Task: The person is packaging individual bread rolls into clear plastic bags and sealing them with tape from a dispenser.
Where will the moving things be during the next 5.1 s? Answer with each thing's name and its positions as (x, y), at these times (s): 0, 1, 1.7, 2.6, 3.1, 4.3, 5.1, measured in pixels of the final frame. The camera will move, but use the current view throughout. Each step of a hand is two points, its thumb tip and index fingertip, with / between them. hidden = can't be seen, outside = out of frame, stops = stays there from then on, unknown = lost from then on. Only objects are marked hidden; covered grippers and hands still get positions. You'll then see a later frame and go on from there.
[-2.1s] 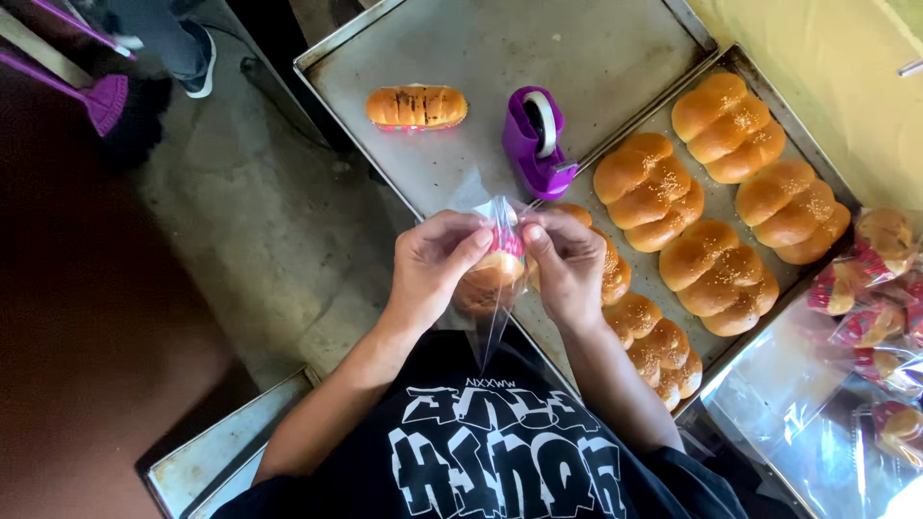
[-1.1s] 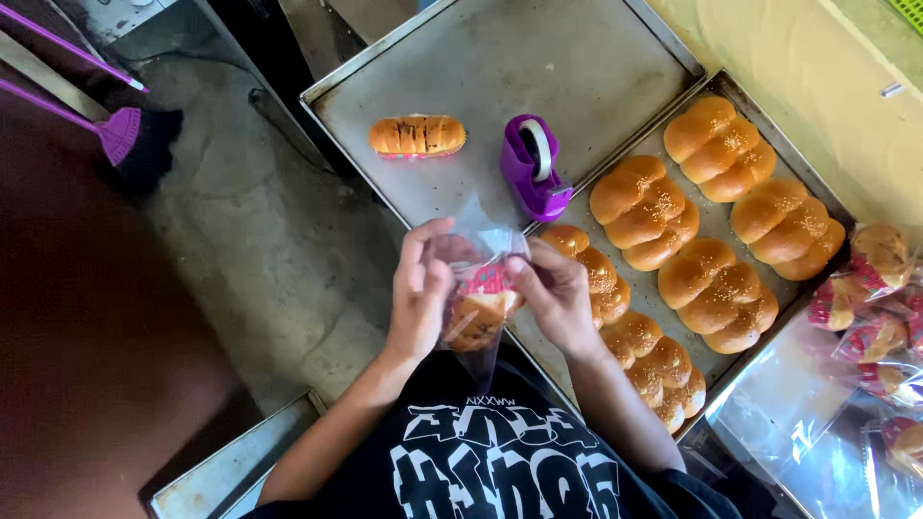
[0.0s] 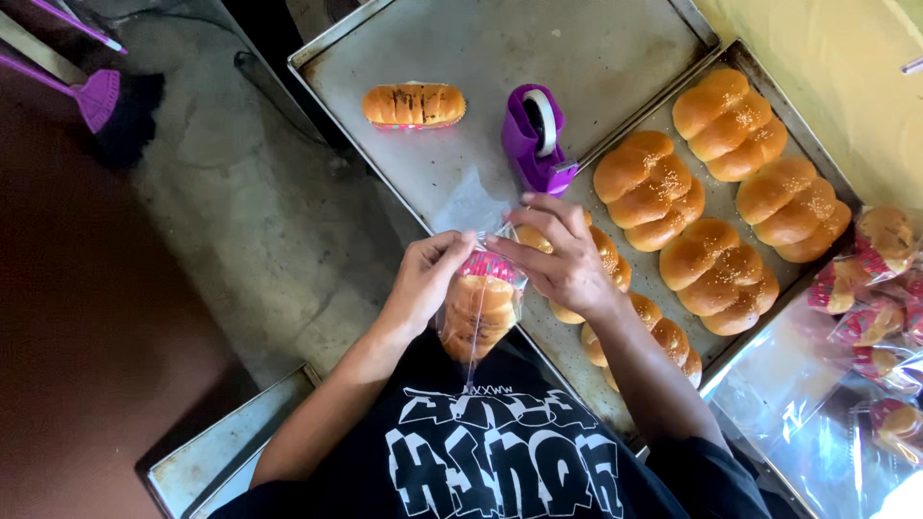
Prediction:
bagged bread roll in pink liner: (479, 306) (444, 290) (429, 340) (462, 328) (642, 330) hidden hidden
left hand: (479, 240)/(487, 251) (410, 227)/(432, 246) (419, 255)/(434, 305) (471, 260)/(468, 288) (562, 266)/(578, 256) (510, 257)/(521, 246) (509, 261)/(518, 249)
right hand: (508, 259)/(490, 248) (562, 147)/(562, 160) (545, 223)/(549, 228) (510, 346)/(524, 325) (671, 370)/(674, 340) (740, 416)/(746, 408) (758, 411)/(753, 400)

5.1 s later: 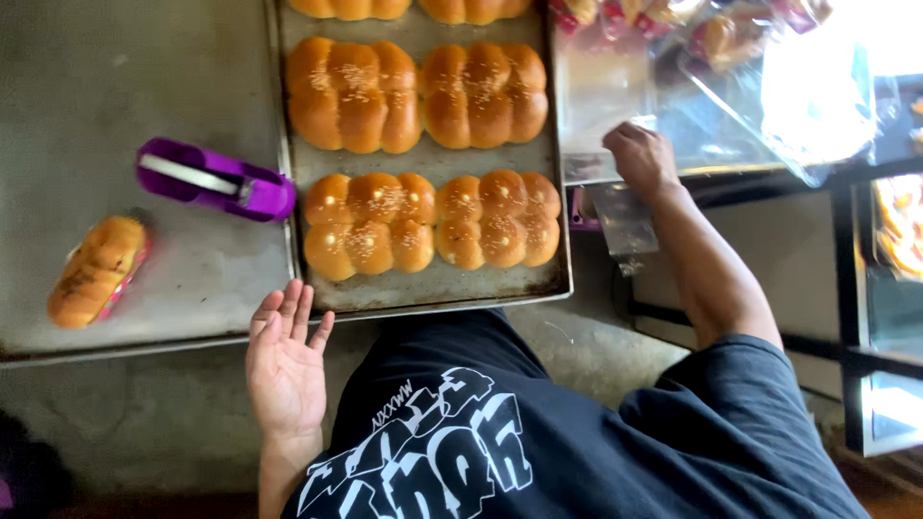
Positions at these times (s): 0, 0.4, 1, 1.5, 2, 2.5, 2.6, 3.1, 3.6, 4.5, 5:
clear plastic bag: hidden hidden hidden (352, 281) (286, 314) (280, 340) (288, 342) (239, 387) (187, 434) (197, 435) (187, 473)
left hand: (277, 320)/(277, 299) (281, 312)/(277, 298) (265, 328)/(265, 313) (360, 378)/(264, 278) (305, 348)/(275, 356) (254, 367)/(253, 369) (244, 371)/(243, 381) (236, 401)/(226, 393) (199, 455)/(164, 423) (136, 481)/(133, 451) outside
right hand: (614, 148)/(603, 144) (625, 149)/(619, 142) (658, 123)/(658, 123) (425, 298)/(403, 303) (319, 269)/(318, 275) (312, 259)/(315, 258) (319, 256)/(325, 268) (311, 323)/(233, 337) (312, 388)/(170, 372) (261, 450)/(190, 460) (160, 264)/(104, 246)

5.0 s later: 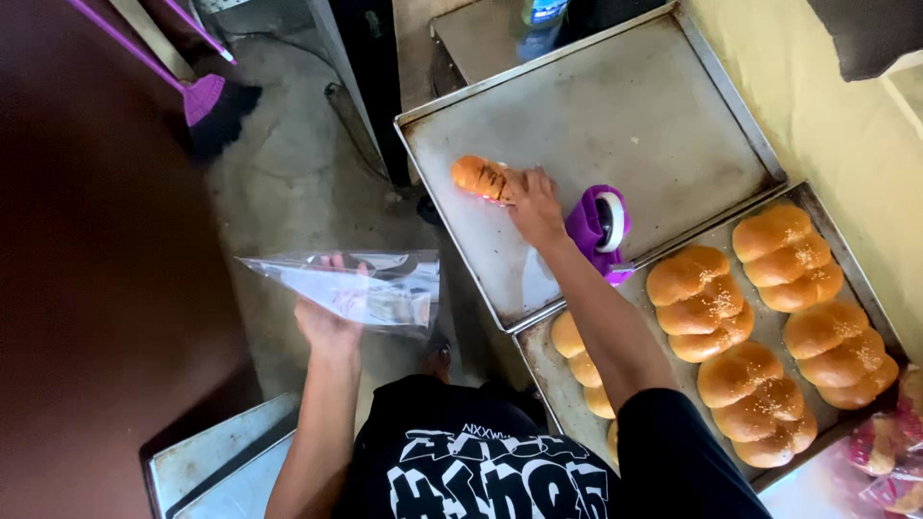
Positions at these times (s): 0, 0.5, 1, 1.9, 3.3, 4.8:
chocolate-striped bread roll in pink liner: (490, 180) (491, 296) (473, 294) (580, 335) (627, 380) (595, 402)
clear plastic bag: (353, 288) (379, 262) (465, 275) (585, 323) (612, 382) (583, 397)
left hand: (302, 280)/(310, 267) (327, 248)/(341, 233) (399, 253)/(438, 235) (581, 382)/(563, 310) (622, 364)/(625, 361) (603, 343)/(598, 352)
right hand: (503, 207)/(506, 172) (516, 332)/(517, 286) (496, 350)/(524, 307) (688, 334)/(626, 295) (650, 352)/(655, 331) (618, 365)/(607, 357)

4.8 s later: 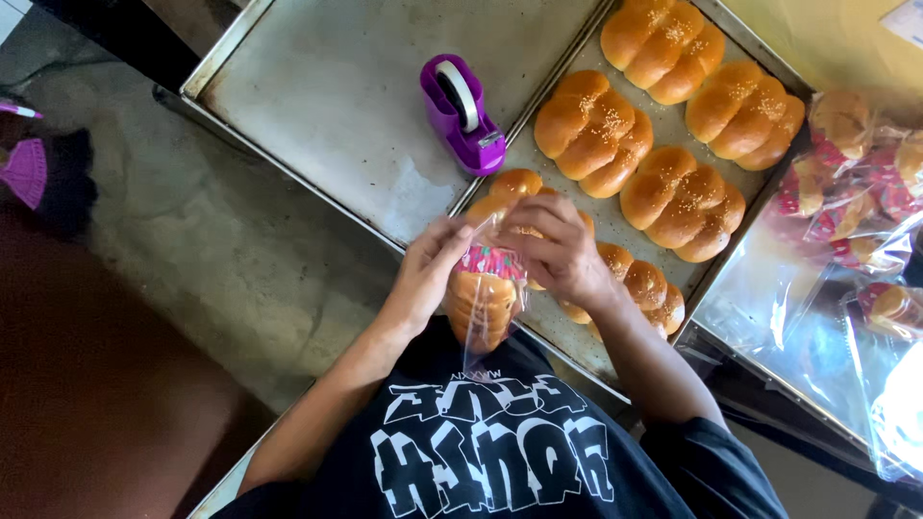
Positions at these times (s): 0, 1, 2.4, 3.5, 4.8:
chocolate-striped bread roll in pink liner: (483, 296) (415, 281) (397, 387) (613, 269) hidden
clear plastic bag: (483, 293) (414, 296) (407, 392) (613, 272) hidden
purple tape dispenser: (461, 114) (461, 114) (461, 114) (461, 114) (487, 99)
left hand: (475, 231)/(477, 243) (359, 223)/(381, 245) (385, 302)/(410, 356) (554, 254)/(545, 225) (307, 214)/(316, 222)
right hand: (504, 244)/(492, 242) (495, 132)/(491, 149) (466, 370)/(465, 383) (619, 319)/(623, 277) (501, 138)/(519, 131)

